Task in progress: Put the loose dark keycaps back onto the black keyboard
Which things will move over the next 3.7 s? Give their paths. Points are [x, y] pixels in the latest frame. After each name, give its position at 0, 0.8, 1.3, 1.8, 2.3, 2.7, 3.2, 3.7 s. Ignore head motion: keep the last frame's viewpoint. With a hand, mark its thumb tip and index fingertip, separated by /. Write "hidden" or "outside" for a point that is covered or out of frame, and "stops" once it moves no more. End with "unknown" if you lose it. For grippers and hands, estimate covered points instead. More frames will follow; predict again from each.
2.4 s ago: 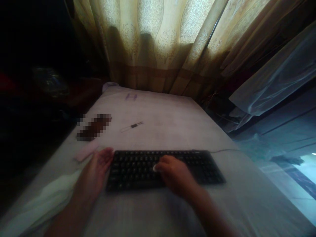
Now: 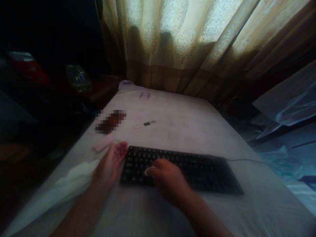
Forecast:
small white cleaning wad: [147, 172] [183, 175] [202, 176] [204, 176] [194, 176] [178, 173] [122, 177] [149, 178]
right hand: [152, 174]/[148, 175] [194, 179]/[182, 176] [211, 182]/[200, 177] [213, 182]/[202, 177] [206, 183]/[194, 177] [187, 178]/[178, 174] [124, 180]/[126, 181] [152, 180]/[146, 180]

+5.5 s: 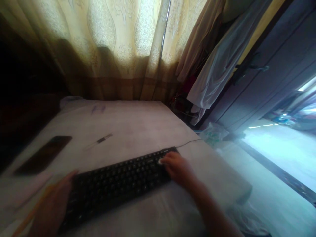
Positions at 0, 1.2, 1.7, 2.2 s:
small white cleaning wad: [160, 161] [168, 157] [165, 154] [167, 160]
right hand: [168, 165]/[160, 162] [173, 160]/[167, 158] [168, 157]/[166, 157] [172, 164]/[168, 162]

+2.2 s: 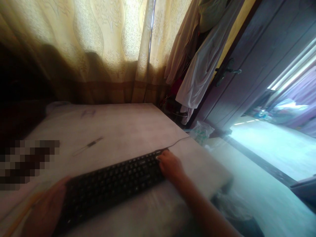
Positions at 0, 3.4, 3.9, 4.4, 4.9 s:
small white cleaning wad: [158, 158] [153, 153] [152, 156] [154, 160] [149, 156]
left hand: [61, 187]/[69, 179] [121, 206]/[124, 181] stops
right hand: [162, 161]/[158, 160] [155, 155]/[152, 154] [155, 158]/[152, 159] [156, 161]/[153, 162] [151, 157]/[149, 158]

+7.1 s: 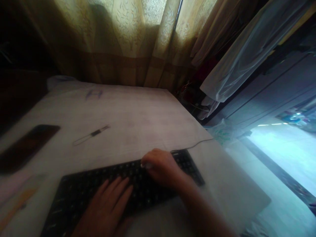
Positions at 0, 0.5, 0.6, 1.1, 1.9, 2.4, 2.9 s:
small white cleaning wad: [145, 165] [155, 162] [158, 160] [165, 158] [173, 155] stops
right hand: [150, 167]/[142, 167] [160, 164]/[154, 162] [163, 163]/[156, 162] [170, 160]/[164, 159] [176, 157]/[171, 156] stops

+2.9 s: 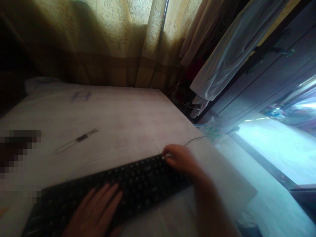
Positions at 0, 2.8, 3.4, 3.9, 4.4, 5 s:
small white cleaning wad: [166, 156] [181, 149] [168, 161] [159, 171] [157, 169] [164, 166]
left hand: [119, 228]/[121, 196] [117, 223]/[121, 195] [123, 215]/[122, 187] [88, 227]/[86, 192] [49, 207]/[53, 184] [52, 207]/[55, 185]
right hand: [169, 158]/[163, 157] [182, 151]/[179, 151] [170, 162]/[165, 160] [161, 173]/[156, 172] [160, 171]/[155, 170] [166, 168]/[161, 165]

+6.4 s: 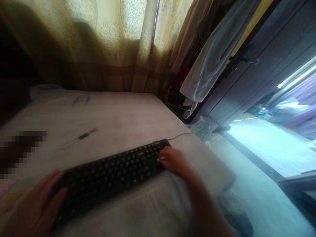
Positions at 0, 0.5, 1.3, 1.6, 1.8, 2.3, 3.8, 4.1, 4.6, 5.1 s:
small white cleaning wad: [160, 159] [154, 160] [154, 165] [140, 172] [144, 169] [149, 162] [143, 164] [136, 170] [123, 194] [117, 200]
left hand: [60, 191]/[62, 175] [61, 191]/[63, 175] [60, 192]/[64, 175] [62, 191]/[64, 174] [61, 192]/[64, 174] [61, 192]/[63, 175] [62, 192]/[64, 176] [77, 198]/[78, 176] [115, 203]/[121, 197] [115, 199]/[114, 211]
right hand: [162, 159]/[159, 160] [156, 161]/[152, 162] [156, 166]/[152, 167] [142, 172]/[139, 172] [147, 170]/[143, 170] [151, 164]/[147, 164] [144, 166]/[142, 167] [135, 170]/[136, 168] [125, 196]/[124, 194] [119, 205]/[115, 199]

